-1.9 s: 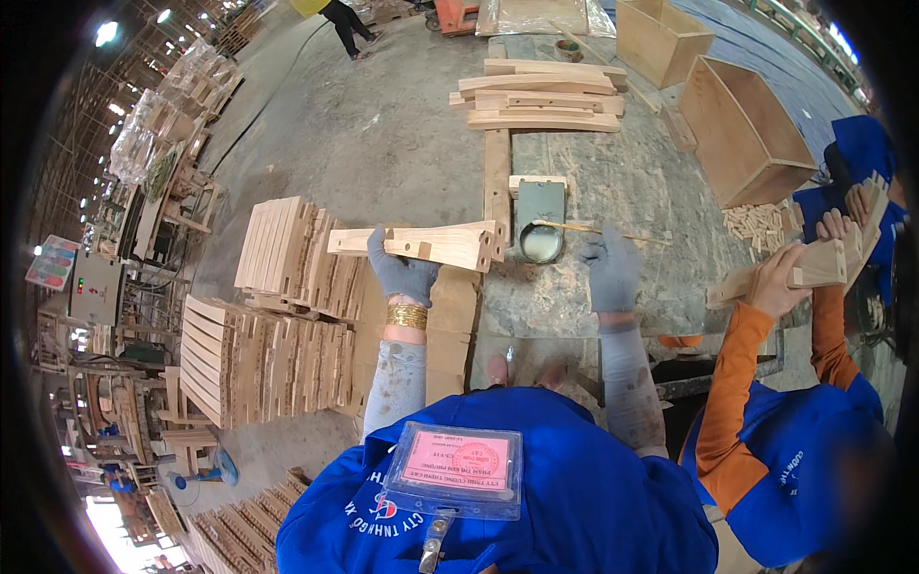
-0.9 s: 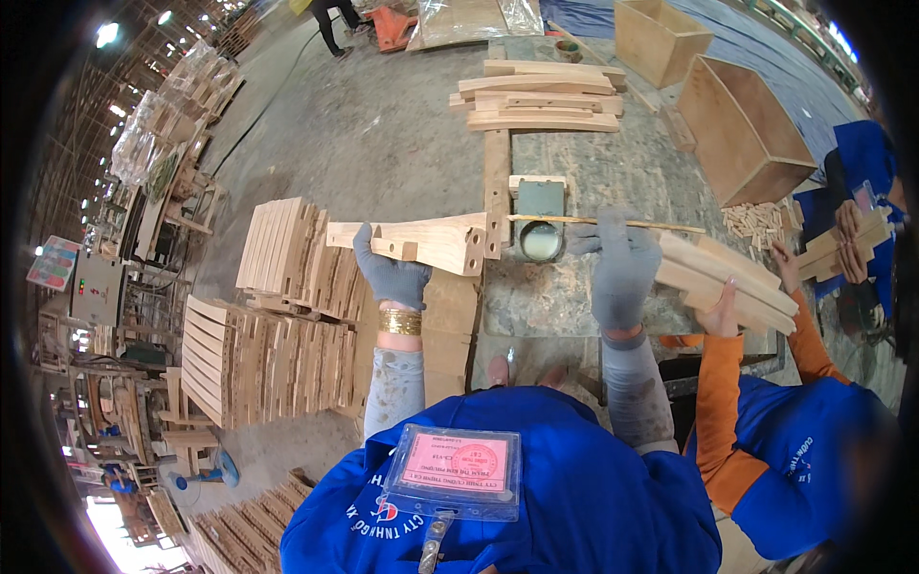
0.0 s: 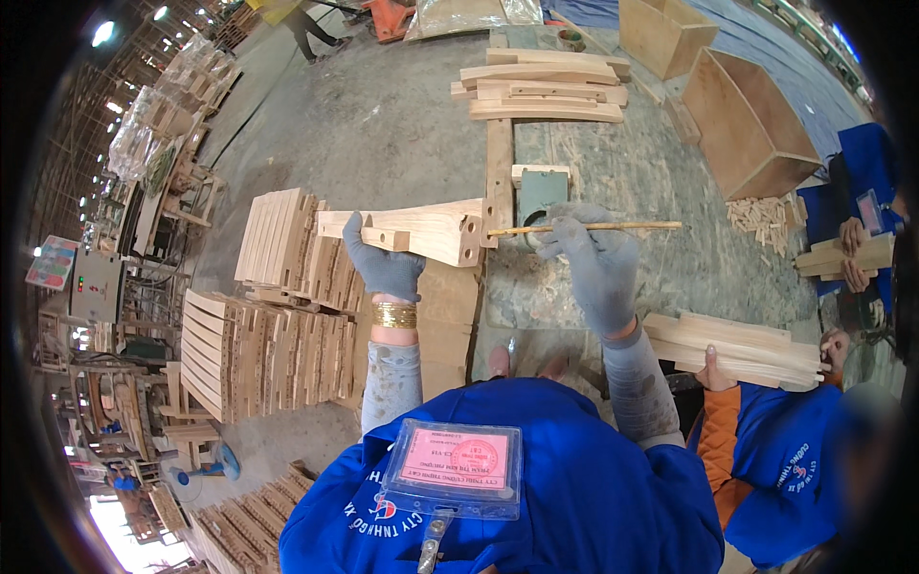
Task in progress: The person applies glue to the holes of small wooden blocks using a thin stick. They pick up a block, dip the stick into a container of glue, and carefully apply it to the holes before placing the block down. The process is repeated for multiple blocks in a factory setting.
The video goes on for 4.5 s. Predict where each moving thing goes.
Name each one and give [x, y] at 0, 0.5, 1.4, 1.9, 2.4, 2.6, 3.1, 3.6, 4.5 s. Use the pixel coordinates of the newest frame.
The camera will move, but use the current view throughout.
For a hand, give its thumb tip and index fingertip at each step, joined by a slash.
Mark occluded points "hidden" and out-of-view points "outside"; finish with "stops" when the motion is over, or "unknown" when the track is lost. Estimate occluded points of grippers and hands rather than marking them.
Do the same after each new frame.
thin wooden glue stick: [586, 227] [591, 239] [584, 255] [588, 211] [602, 212] [610, 211] [578, 246] [592, 261] [587, 262]
bundle of drilled wooden blocks: [409, 231] [410, 236] [403, 257] [398, 256] [395, 258] [398, 256] [408, 246] [413, 240] [424, 228]
left hand: [354, 218]/[378, 205] [352, 228]/[368, 214] [362, 247]/[360, 235] [351, 241]/[372, 230] [353, 247]/[358, 236] [352, 243]/[365, 234] [381, 235]/[365, 225] [364, 228]/[385, 217] [371, 210]/[398, 196]
right hand: [564, 224]/[552, 215] [591, 250]/[582, 245] [566, 254]/[566, 250] [594, 210]/[587, 213] [603, 204]/[599, 209] [608, 206]/[603, 209] [568, 244]/[565, 242] [586, 253]/[578, 252] [562, 259]/[568, 248]

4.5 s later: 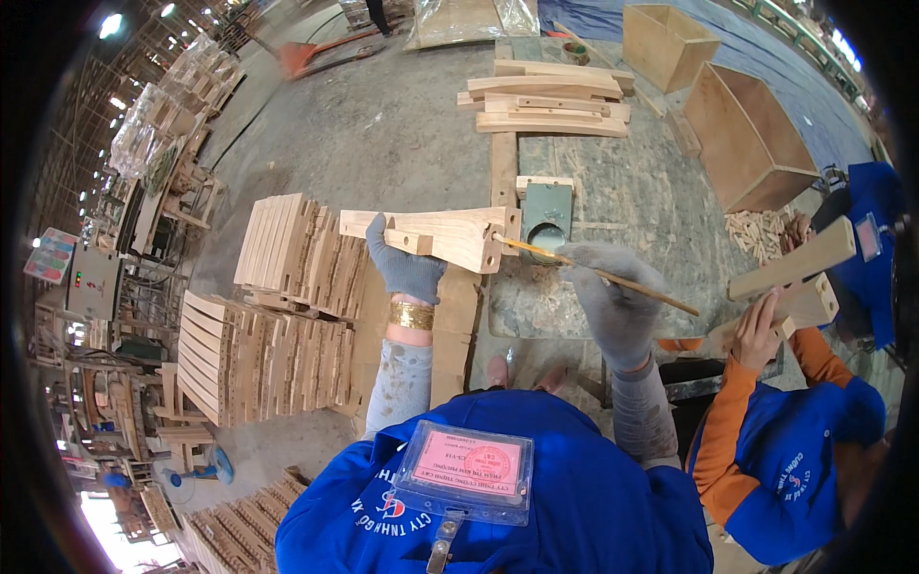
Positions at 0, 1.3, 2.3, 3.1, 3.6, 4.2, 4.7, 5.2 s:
thin wooden glue stick: [596, 271] [584, 279] [556, 265] [699, 318] [733, 341] [704, 318] [668, 274] [653, 251]
bundle of drilled wooden blocks: [431, 235] [421, 233] [427, 228] [622, 190] [704, 212] stops
bundle of drilled wooden blocks: [553, 115] [553, 115] [553, 115] [553, 115] [553, 115] [553, 121] [552, 121] [553, 145]
left hand: [379, 216]/[405, 204] [372, 216]/[396, 207] [369, 213]/[399, 198] [617, 179]/[619, 183] [722, 230]/[690, 191] [585, 136]/[585, 105] [578, 130]/[583, 104] [585, 151]/[580, 121]
right hand: [572, 268]/[578, 257] [553, 283]/[553, 269] [535, 273]/[540, 241] [672, 326]/[689, 310] [717, 340]/[730, 329] [682, 320]/[696, 308] [643, 284]/[655, 268] [637, 251]/[646, 234]

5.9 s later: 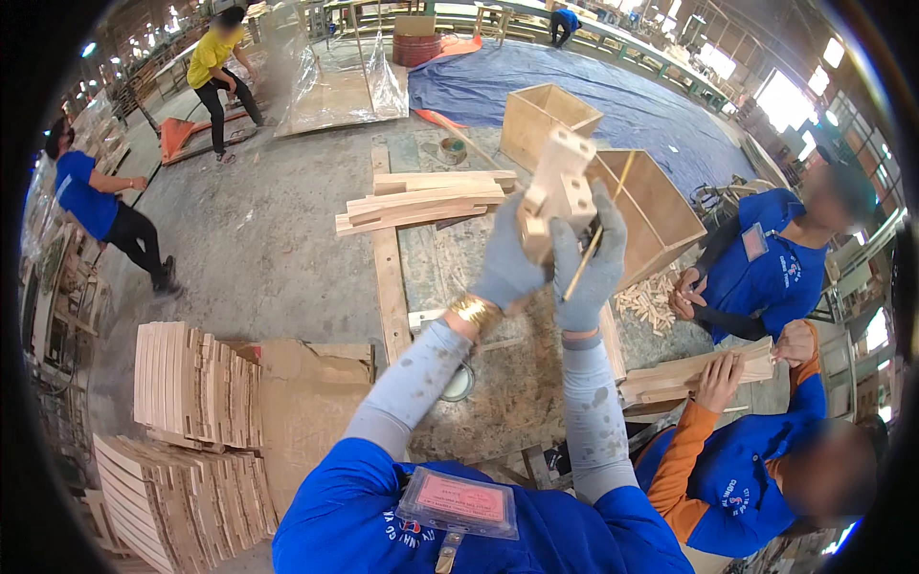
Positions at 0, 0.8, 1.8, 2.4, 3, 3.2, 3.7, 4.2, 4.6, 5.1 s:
thin wooden glue stick: [600, 225] [671, 303] [632, 344] [478, 373] [489, 392] [495, 373] [566, 401] [461, 422] [483, 394] [483, 433]
bundle of drilled wooden blocks: [554, 194] [612, 355] [555, 452] [431, 465] [414, 468] [422, 461] [452, 471] stops
left hand: [568, 256]/[521, 191] [568, 345]/[575, 314] [570, 459]/[534, 405] [455, 476]/[394, 425] [434, 478]/[379, 424] [444, 471]/[397, 421] [483, 463]/[446, 412] [488, 461]/[450, 419] [489, 459]/[452, 416] [487, 458]/[451, 410]
right hand: [563, 226]/[600, 195] [669, 319]/[658, 293] [615, 338]/[601, 315] [463, 378]/[468, 382] [493, 383]/[483, 383] [503, 365]/[494, 368] [507, 431]/[510, 398] [418, 459]/[435, 433] [430, 430]/[449, 399] [438, 468]/[466, 445]

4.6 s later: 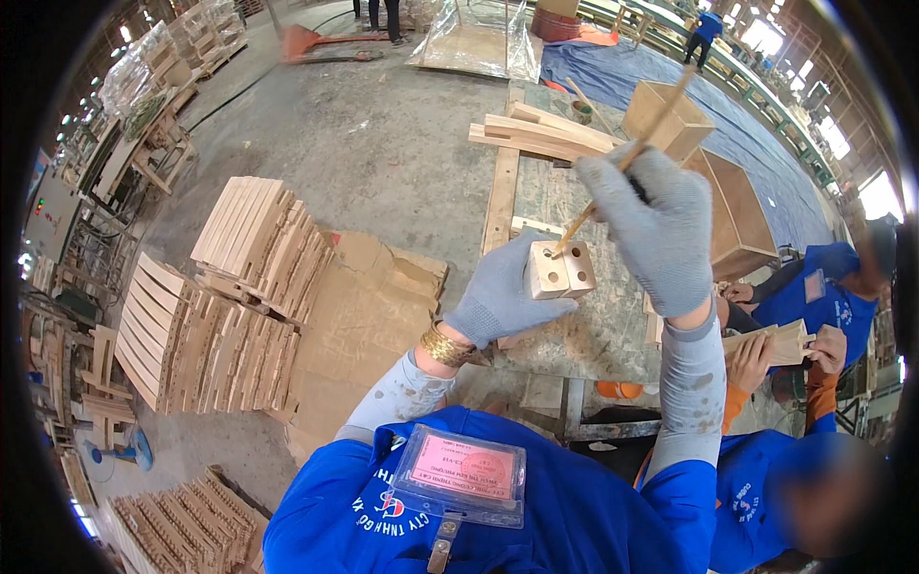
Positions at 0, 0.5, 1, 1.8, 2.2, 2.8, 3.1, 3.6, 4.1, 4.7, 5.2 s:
thin wooden glue stick: [626, 161] [617, 195] [624, 194] [544, 276] [557, 278] [677, 194] [648, 188] [684, 191] [642, 201] [732, 250] [581, 279]
bundle of drilled wooden blocks: [556, 278] [554, 278] [554, 277] [501, 278] [506, 279] [547, 286] [550, 284] [553, 282] [551, 279] [543, 269] [542, 270]
left hand: [575, 305]/[556, 258] [573, 303]/[557, 253] [574, 303]/[560, 253] [520, 298]/[492, 247] [523, 299]/[496, 246] [566, 312]/[547, 258] [570, 308]/[549, 256] [572, 305]/[553, 252] [575, 305]/[555, 253] [566, 296]/[542, 243] [570, 282]/[540, 240]
right hand: [586, 172]/[597, 172] [579, 208]/[595, 219] [584, 219]/[599, 221] [540, 267]/[546, 277] [556, 268]/[552, 280] [660, 180]/[652, 189] [610, 195]/[620, 206] [643, 186]/[645, 199] [603, 220]/[616, 232] [693, 237]/[687, 224] [494, 312]/[538, 261]

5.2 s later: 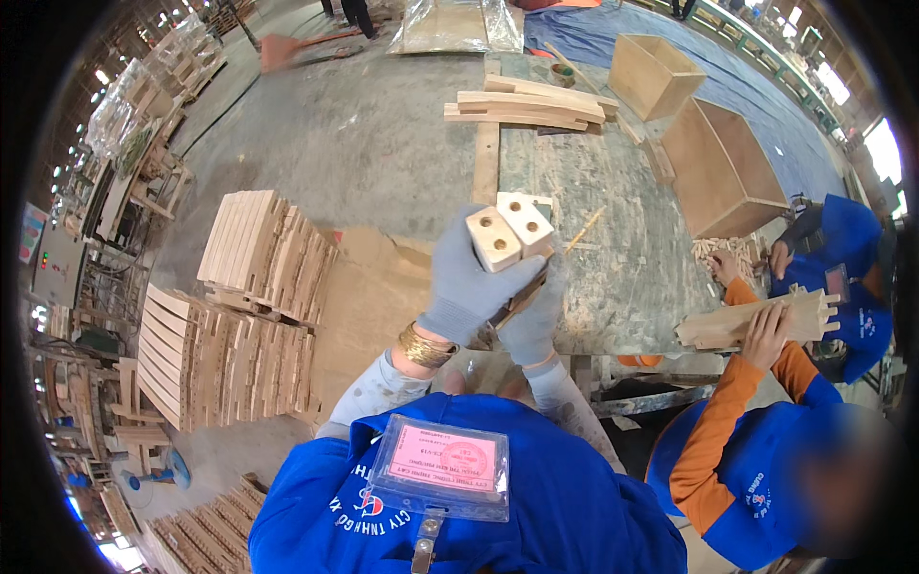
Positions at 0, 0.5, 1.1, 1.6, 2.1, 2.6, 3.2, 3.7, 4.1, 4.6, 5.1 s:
thin wooden glue stick: [560, 255] [497, 184] [564, 265] [559, 280] [563, 288] [597, 273] [591, 272] [597, 281] [579, 280] [583, 264] [555, 285]
bundle of drilled wooden blocks: [511, 251] [429, 210] [376, 259] [398, 271] [424, 269] [438, 265] [434, 265] [437, 261] [436, 261] [421, 268] [414, 269]
left hand: [538, 263]/[502, 220] [391, 303]/[429, 226] [324, 245]/[377, 212] [343, 246]/[386, 221] [366, 242]/[401, 225] [380, 239]/[404, 229] [374, 238]/[401, 227] [370, 234]/[404, 223] [368, 236]/[402, 224] [359, 248]/[391, 233] [352, 252]/[384, 235]
right hand: [469, 301]/[512, 241] [418, 240]/[499, 136] [549, 260]/[551, 277] [549, 273]/[542, 279] [565, 282]/[558, 280] [596, 268]/[586, 263] [572, 266]/[565, 258] [573, 274]/[568, 270] [552, 278]/[549, 275] [569, 262]/[565, 262] [555, 282]/[552, 276]

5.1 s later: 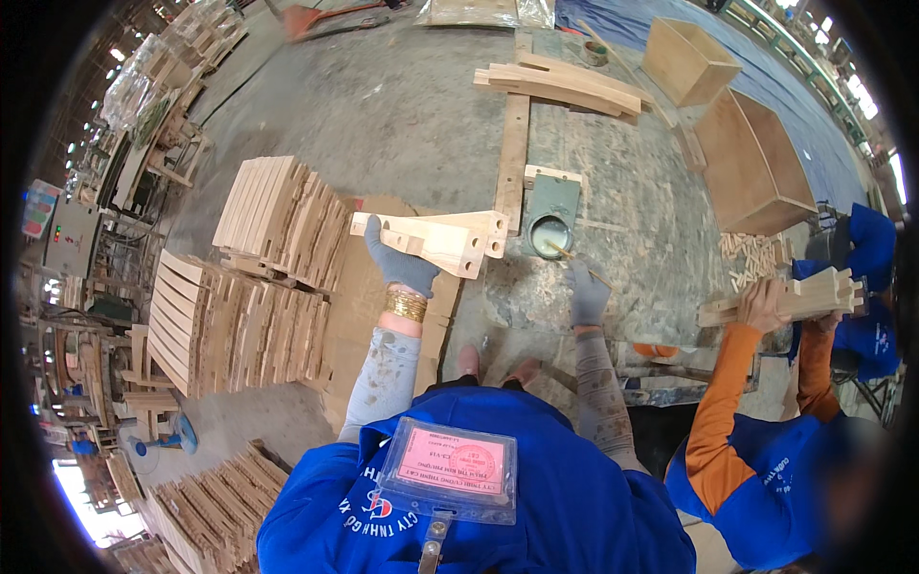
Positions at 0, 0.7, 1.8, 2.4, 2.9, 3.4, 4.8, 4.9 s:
thin wooden glue stick: [580, 264] [619, 242] [603, 269] [594, 287] [618, 294] [593, 251] [682, 352] [684, 340]
bundle of drilled wooden blocks: [435, 238] [447, 229] [453, 224] [452, 221] [451, 214] [459, 216] [670, 231] [667, 233]
left hand: [370, 217]/[406, 201] [388, 207]/[425, 198] [390, 197]/[428, 189] [388, 194]/[429, 184] [384, 188]/[421, 178] [389, 186]/[428, 173] [673, 220]/[663, 227] [667, 226]/[651, 230]
right hand: [581, 261]/[578, 255] [621, 242]/[603, 245] [593, 262]/[586, 259] [562, 287]/[560, 282] [590, 300]/[588, 286] [564, 261]/[588, 221] [663, 349]/[684, 334] [665, 335]/[685, 320]

